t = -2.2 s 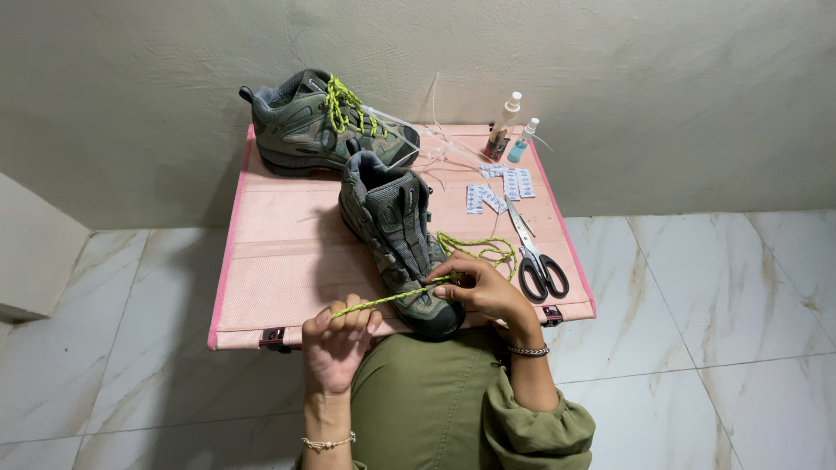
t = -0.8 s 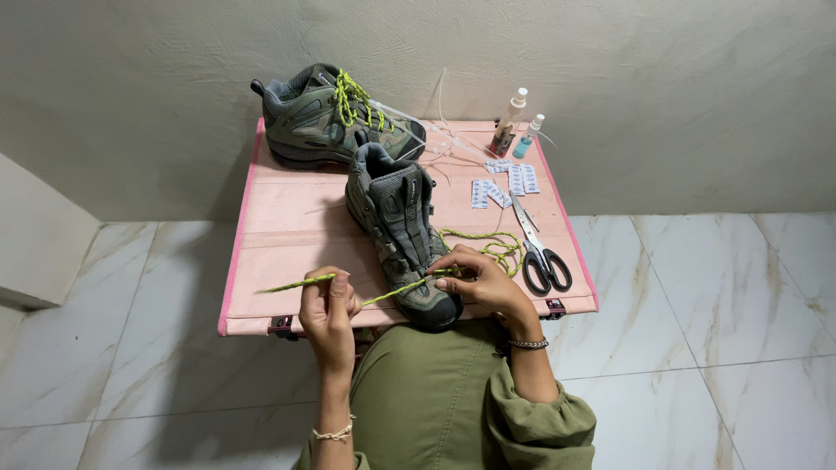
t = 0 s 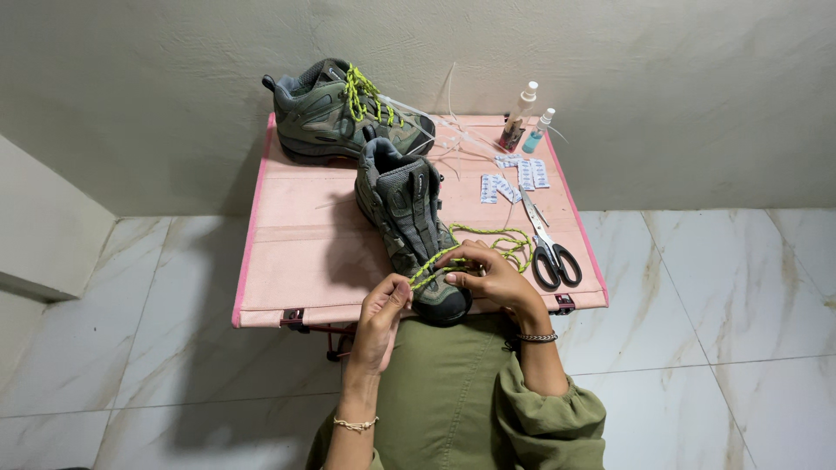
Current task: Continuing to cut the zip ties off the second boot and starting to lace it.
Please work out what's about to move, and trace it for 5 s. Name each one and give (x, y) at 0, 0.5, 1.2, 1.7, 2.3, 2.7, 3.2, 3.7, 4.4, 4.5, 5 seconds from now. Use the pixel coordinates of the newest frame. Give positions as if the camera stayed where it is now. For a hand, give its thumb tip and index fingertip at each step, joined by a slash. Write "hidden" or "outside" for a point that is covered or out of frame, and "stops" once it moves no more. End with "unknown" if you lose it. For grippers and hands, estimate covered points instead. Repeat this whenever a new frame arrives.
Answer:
neon green shoelace: (451, 261) (430, 273) (456, 267) (461, 257) (431, 274) (437, 275) (451, 284) (452, 274) (437, 275) (435, 274) (435, 265)
left hand: (404, 282)/(412, 297) (356, 283)/(362, 297) (434, 288)/(418, 278) (416, 280)/(414, 294) (355, 284)/(359, 301) (393, 272)/(376, 248) (438, 276)/(444, 286) (410, 275)/(396, 266) (371, 282)/(391, 288) (352, 276)/(372, 282) (428, 286)/(413, 283)
right hand: (443, 279)/(434, 263) (442, 279)/(435, 264) (541, 221)/(512, 223) (501, 201)/(498, 173) (437, 294)/(438, 264) (444, 289)/(451, 285) (478, 286)/(469, 250) (491, 246)/(484, 227) (433, 263)/(443, 263) (439, 259)/(449, 262) (428, 304)/(434, 244)

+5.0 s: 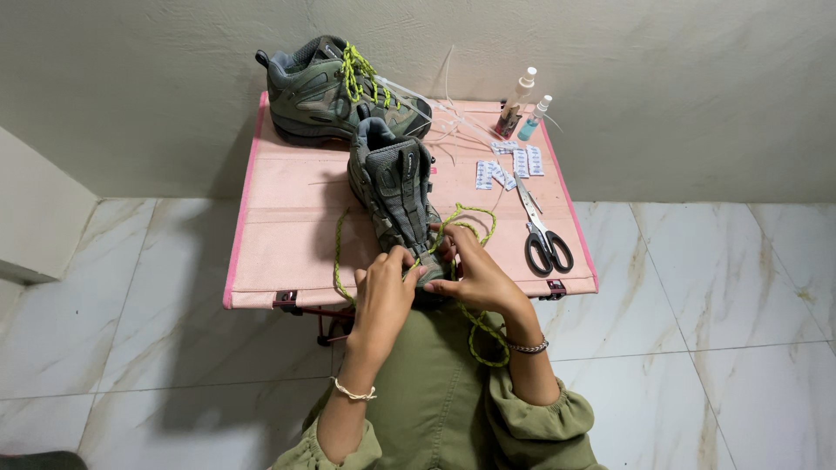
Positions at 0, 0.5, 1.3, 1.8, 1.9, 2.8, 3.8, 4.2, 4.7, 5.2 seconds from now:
left hand: (426, 269)/(411, 265) (386, 289)/(396, 291) (420, 264)/(391, 262) (408, 256)/(411, 281) (396, 254)/(395, 276) (425, 263)/(410, 258) (411, 264)/(414, 265) (411, 260)/(412, 267) (393, 265)/(384, 246) (410, 277)/(389, 264)
right hand: (426, 286)/(433, 227) (430, 286)/(440, 235) (431, 284)/(439, 232) (432, 284)/(437, 235) (433, 283)/(438, 235) (418, 299)/(433, 231) (459, 233)/(455, 240) (438, 232)/(445, 242) (445, 208)/(436, 207) (412, 255)/(399, 252)

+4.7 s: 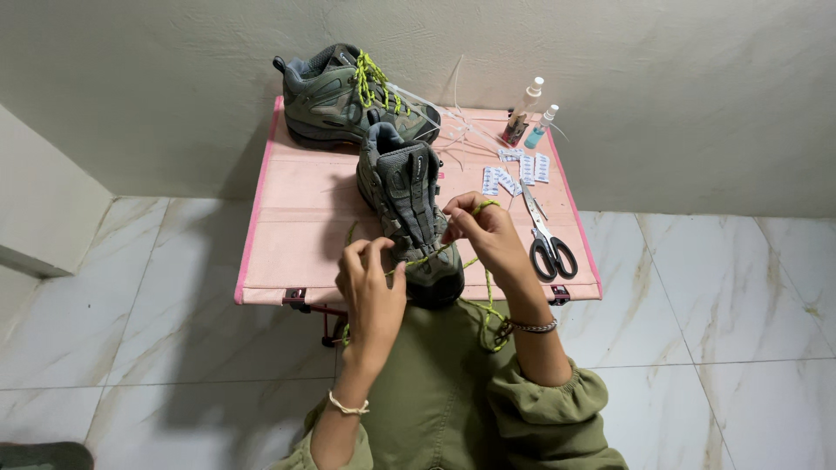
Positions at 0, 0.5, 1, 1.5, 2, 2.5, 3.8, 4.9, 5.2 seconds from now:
neon green shoelace: (435, 252) (425, 250) (419, 261) (404, 256) (392, 258) (406, 227) (429, 244) (430, 246) (422, 240)
left hand: (399, 266)/(391, 247) (416, 278)/(395, 266) (454, 269)/(436, 234) (421, 250)/(427, 261) (303, 221)/(320, 243) (302, 225)/(315, 231) (387, 247)/(404, 256) (395, 250)/(409, 224) (440, 263)/(436, 246)
right hand: (452, 211)/(443, 210) (419, 255)/(406, 252) (433, 256)/(401, 234) (439, 297)/(415, 248) (451, 258)/(448, 256) (505, 208)/(505, 214) (539, 222)/(533, 217) (474, 219)/(458, 228) (427, 241)/(418, 236)

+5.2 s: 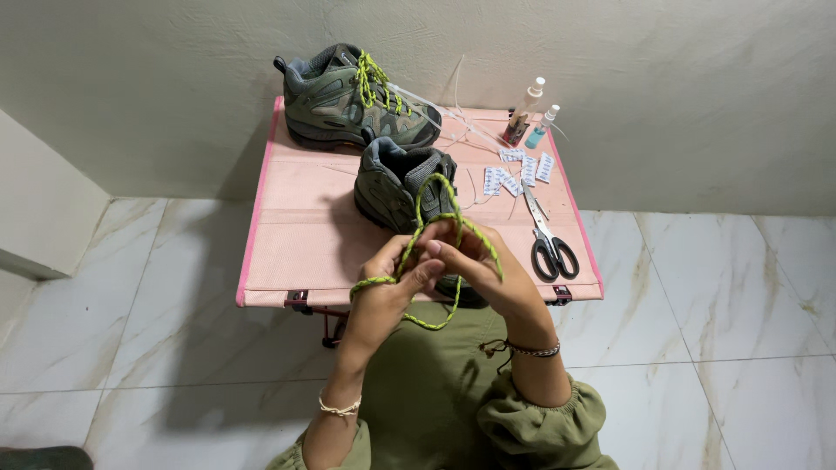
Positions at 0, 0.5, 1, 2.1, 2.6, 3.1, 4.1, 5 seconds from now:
neon green shoelace: (425, 242) (332, 226) (373, 253) (367, 236) (367, 251) (371, 247) stops
left hand: (442, 264)/(437, 247) (231, 142)/(253, 128) (365, 180)/(355, 164) (352, 191)/(341, 193) (463, 267)/(451, 270) (462, 266)/(458, 262) (424, 263)/(432, 264) (415, 260)/(424, 251)
right hand: (429, 242)/(420, 237) (468, 243)/(471, 218) (444, 279)/(467, 214) (451, 260)/(459, 257) (486, 246)/(485, 234) (446, 296)/(481, 218) (458, 288)/(476, 226) (473, 281)/(482, 225)

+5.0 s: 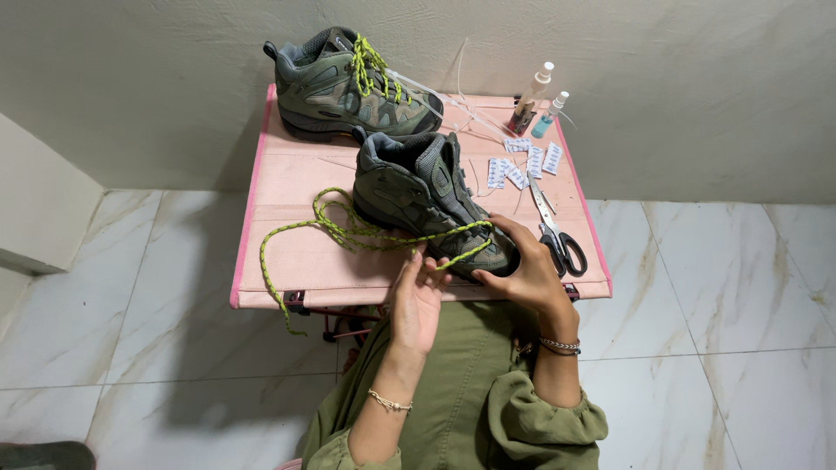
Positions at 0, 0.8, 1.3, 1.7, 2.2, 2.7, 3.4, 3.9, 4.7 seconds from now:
neon green shoelace: (372, 242) (369, 264) (369, 260) (383, 270) (404, 274) (407, 277) (443, 238) (420, 251) (437, 259)
left hand: (416, 256)/(426, 246) (332, 251)/(347, 249) (387, 256)/(395, 254) (368, 259)/(366, 249) (442, 273)/(438, 254) (504, 272)/(493, 237) (397, 228)/(429, 230) (482, 238)/(508, 236) (351, 234)/(383, 246)
right hand: (477, 277)/(487, 219) (491, 278)/(495, 229) (439, 290)/(438, 279) (496, 275)/(497, 236) (491, 238)/(491, 235) (488, 250)/(478, 241) (538, 231)/(523, 242) (471, 290)/(493, 229) (513, 270)/(528, 230)

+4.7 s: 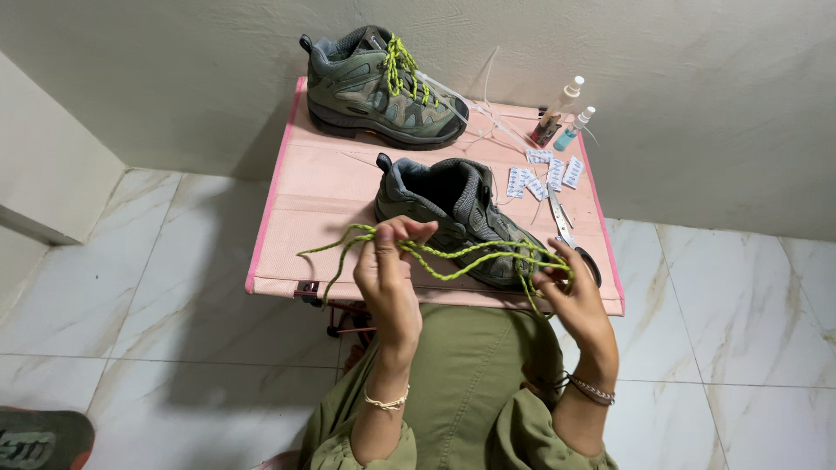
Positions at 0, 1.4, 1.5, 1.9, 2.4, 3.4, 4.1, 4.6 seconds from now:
gray-green hiking boot: (457, 222) (457, 222) (457, 222) (457, 222) (459, 215) (445, 205) stops
neon green shoelace: (457, 261) (504, 285) (505, 286) (480, 281) (506, 302) (435, 307) (437, 302) (441, 304)
left hand: (380, 228)/(409, 243) (460, 252)/(481, 259) (467, 255)/(488, 261) (425, 246)/(437, 248) (494, 245)/(456, 250) (427, 222)/(404, 202) (427, 185)/(398, 183) (415, 193)/(406, 195)
right hand: (531, 279)/(548, 241) (460, 273)/(456, 253) (456, 276)/(448, 264) (511, 253)/(499, 248) (529, 246)/(528, 232) (447, 283)/(475, 256) (436, 169)/(487, 135) (438, 176)/(487, 128)

